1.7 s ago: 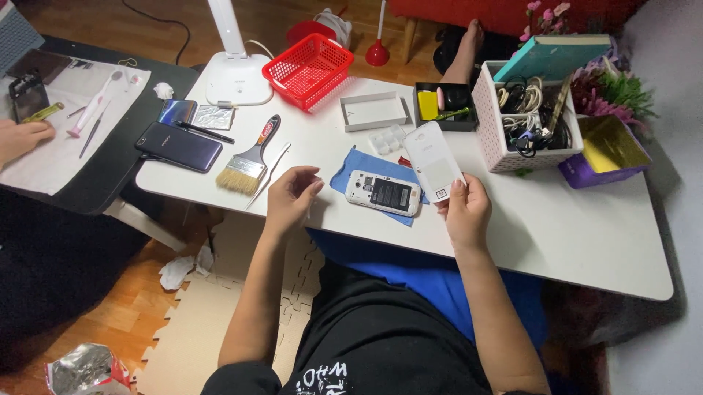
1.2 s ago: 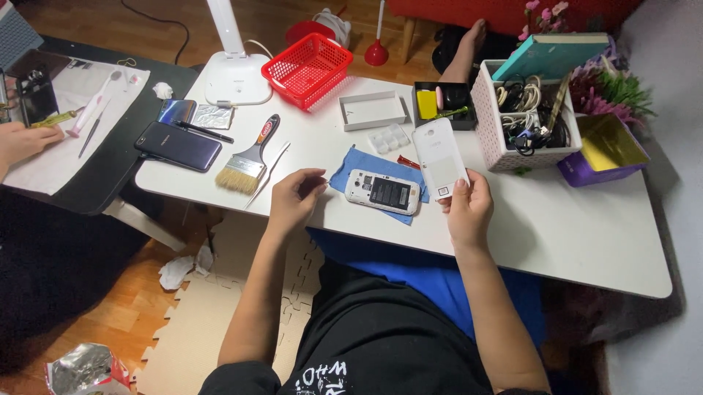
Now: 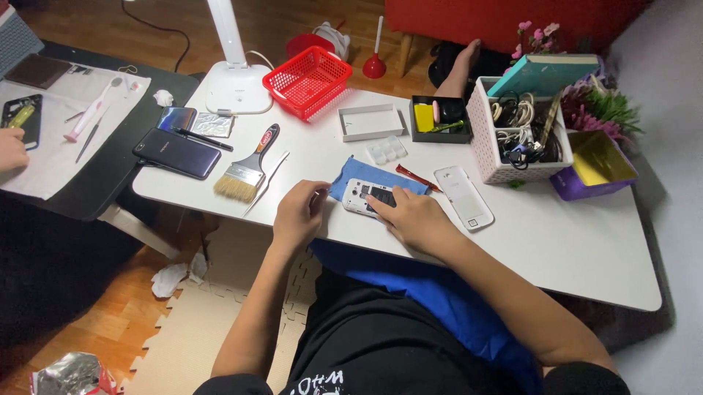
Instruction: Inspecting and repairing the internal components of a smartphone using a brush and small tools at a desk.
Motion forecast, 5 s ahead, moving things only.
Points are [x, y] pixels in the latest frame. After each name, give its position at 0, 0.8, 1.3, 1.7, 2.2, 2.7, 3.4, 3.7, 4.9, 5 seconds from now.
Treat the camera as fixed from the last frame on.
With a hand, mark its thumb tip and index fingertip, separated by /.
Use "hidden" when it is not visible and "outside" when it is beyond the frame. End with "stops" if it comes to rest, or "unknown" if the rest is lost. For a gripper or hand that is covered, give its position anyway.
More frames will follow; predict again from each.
white smartphone: [376, 201] [376, 201] [376, 201] [373, 207] [374, 203] [371, 204] [368, 197] [372, 193] [383, 184] [385, 184]
white phone back cover: [464, 197] [464, 197] [463, 187] [397, 192] [373, 198] [370, 200] [367, 193] [370, 190] hidden hidden
left hand: [322, 195]/[328, 185] [328, 186]/[333, 175] [341, 122]/[349, 113] [335, 200]/[342, 167] [356, 209]/[360, 183] [355, 213]/[354, 192] [364, 201]/[356, 187] [362, 196]/[358, 186] [363, 176]/[355, 166] [365, 178]/[349, 161]
right hand: [382, 217]/[371, 197] [389, 207]/[380, 191] [461, 208]/[474, 208] [425, 180]/[413, 174] [402, 185]/[400, 184] [385, 191]/[398, 199] [374, 203]/[380, 186] [375, 198]/[388, 198] [406, 182]/[396, 176] [407, 182]/[397, 176]

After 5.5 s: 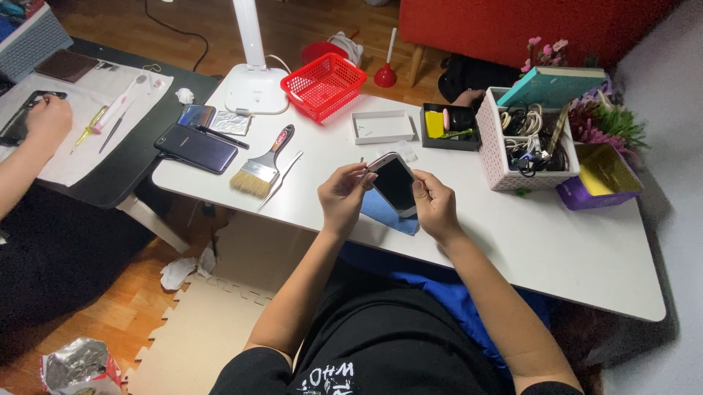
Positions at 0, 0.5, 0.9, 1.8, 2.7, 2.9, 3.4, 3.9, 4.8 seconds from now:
left hand: [375, 176]/[366, 165] [374, 174]/[362, 156] [378, 178]/[361, 153] [394, 193]/[385, 168] [395, 196]/[383, 155] [393, 196]/[381, 153] [384, 197]/[377, 153] [388, 195]/[381, 166] [392, 189]/[383, 170]
right hand: [416, 177]/[404, 174] [416, 182]/[405, 179] [397, 194]/[407, 165] [397, 201]/[399, 162] [399, 200]/[398, 166] [397, 200]/[398, 166] [386, 202]/[395, 169] [391, 199]/[400, 168] [399, 199]/[392, 174]

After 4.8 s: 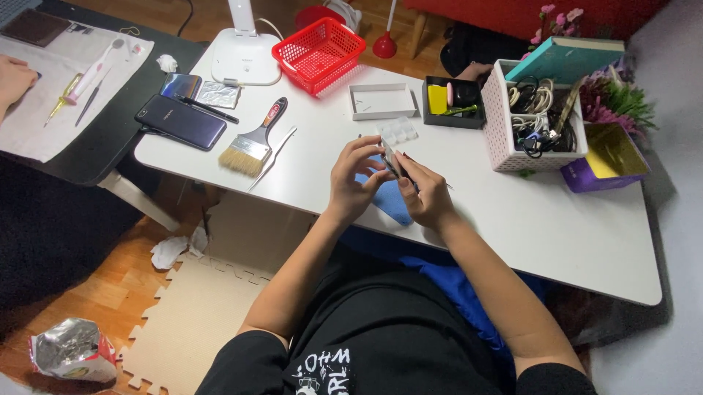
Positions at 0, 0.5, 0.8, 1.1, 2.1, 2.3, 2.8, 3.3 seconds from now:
left hand: [392, 169]/[384, 149] [392, 171]/[380, 151] [400, 173]/[387, 144] [402, 176]/[382, 133] [388, 178]/[375, 127] [385, 180]/[372, 127] [400, 193]/[395, 139] [403, 201]/[405, 146]
right hand: [400, 180]/[393, 152] [402, 180]/[392, 153] [404, 176]/[395, 150] [404, 176]/[394, 150] [386, 185]/[393, 149] [386, 185]/[392, 150] [406, 171]/[409, 135] [393, 182]/[409, 149]

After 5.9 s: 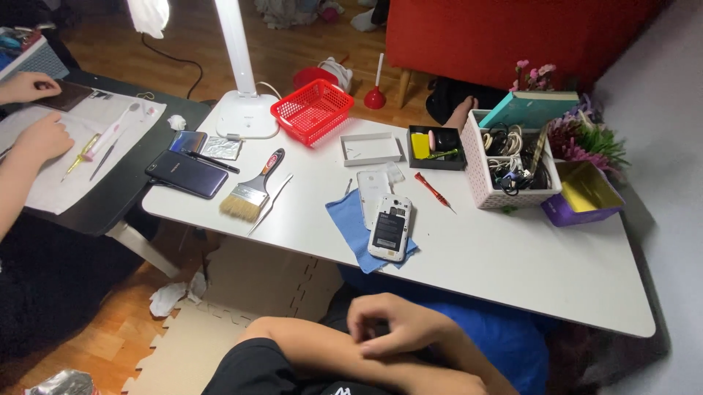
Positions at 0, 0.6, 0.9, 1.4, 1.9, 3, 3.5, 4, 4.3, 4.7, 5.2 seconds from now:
white smartphone: [390, 228] [394, 221] [391, 231] [390, 239] [405, 236] [455, 231] [442, 235] [453, 234] [421, 232] [391, 226] [387, 228]
white phone back cover: [373, 195] [373, 195] [373, 195] [373, 195] [372, 193] [317, 196] stops
blue cleaning cloth: [355, 225] [355, 225] [355, 225] [355, 225] [355, 225] [398, 251] [430, 141] [378, 220] [403, 248] stops
left hand: outside [401, 251]/[388, 216] [398, 227]/[364, 188] [389, 208]/[378, 210] [352, 198]/[354, 195] [373, 240]/[374, 241] [404, 140]/[402, 142] [398, 286]/[401, 268] [388, 235]/[398, 225] [415, 252]/[382, 186] [394, 251]/[382, 192]
right hand: [359, 355]/[359, 343] [419, 220]/[415, 218] [404, 225]/[410, 214] [389, 245]/[415, 205] [399, 240]/[432, 199] [465, 217]/[462, 216] [458, 218]/[451, 210] [466, 217]/[461, 215] [419, 211]/[417, 198] [395, 216]/[396, 202] [399, 225]/[391, 205]

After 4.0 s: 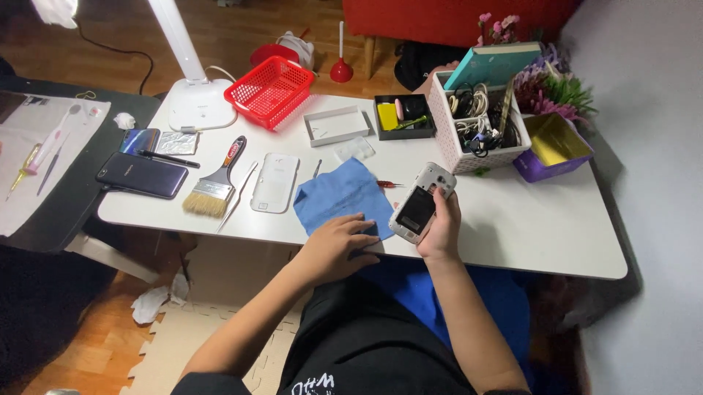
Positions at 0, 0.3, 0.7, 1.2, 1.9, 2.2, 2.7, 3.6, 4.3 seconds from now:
white smartphone: [422, 203] [387, 205] [360, 203] [354, 205] [358, 208] stops
blue cleaning cloth: [343, 199] [370, 224] stops
left hand: [377, 262]/[378, 243] [361, 211]/[370, 200] [388, 225]/[349, 163] [368, 227]/[351, 169] [369, 236]/[354, 172] [368, 237]/[353, 173] [369, 236]/[353, 172] [368, 237]/[355, 173] [367, 241]/[366, 174]
right hand: [436, 184]/[432, 182] [386, 183]/[384, 170] [367, 191]/[368, 177] [370, 200]/[361, 181] [384, 200]/[371, 207] [383, 200]/[371, 205] [389, 200]/[376, 211] [387, 198]/[381, 221] [382, 201]/[376, 182]

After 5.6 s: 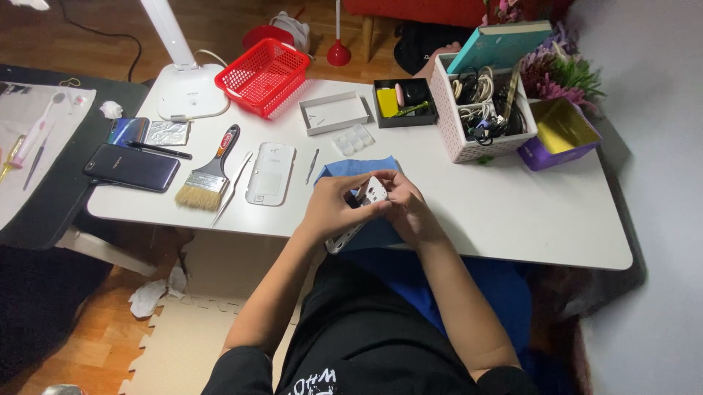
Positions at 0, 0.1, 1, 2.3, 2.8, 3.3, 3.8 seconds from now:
white smartphone: [358, 211] [357, 209] [351, 210] [349, 204] [348, 201] [344, 202] [346, 207]
left hand: [389, 205]/[374, 173] [387, 203]/[373, 169] [367, 170]/[372, 167] [354, 165]/[362, 182] [355, 164]/[361, 168] [341, 166]/[349, 172] [354, 172]/[359, 190]
right hand: [392, 195]/[374, 175] [390, 193]/[372, 171] [371, 189]/[373, 165] [360, 199]/[365, 162] [345, 219]/[363, 159] [338, 234]/[362, 156] [355, 210]/[364, 168]

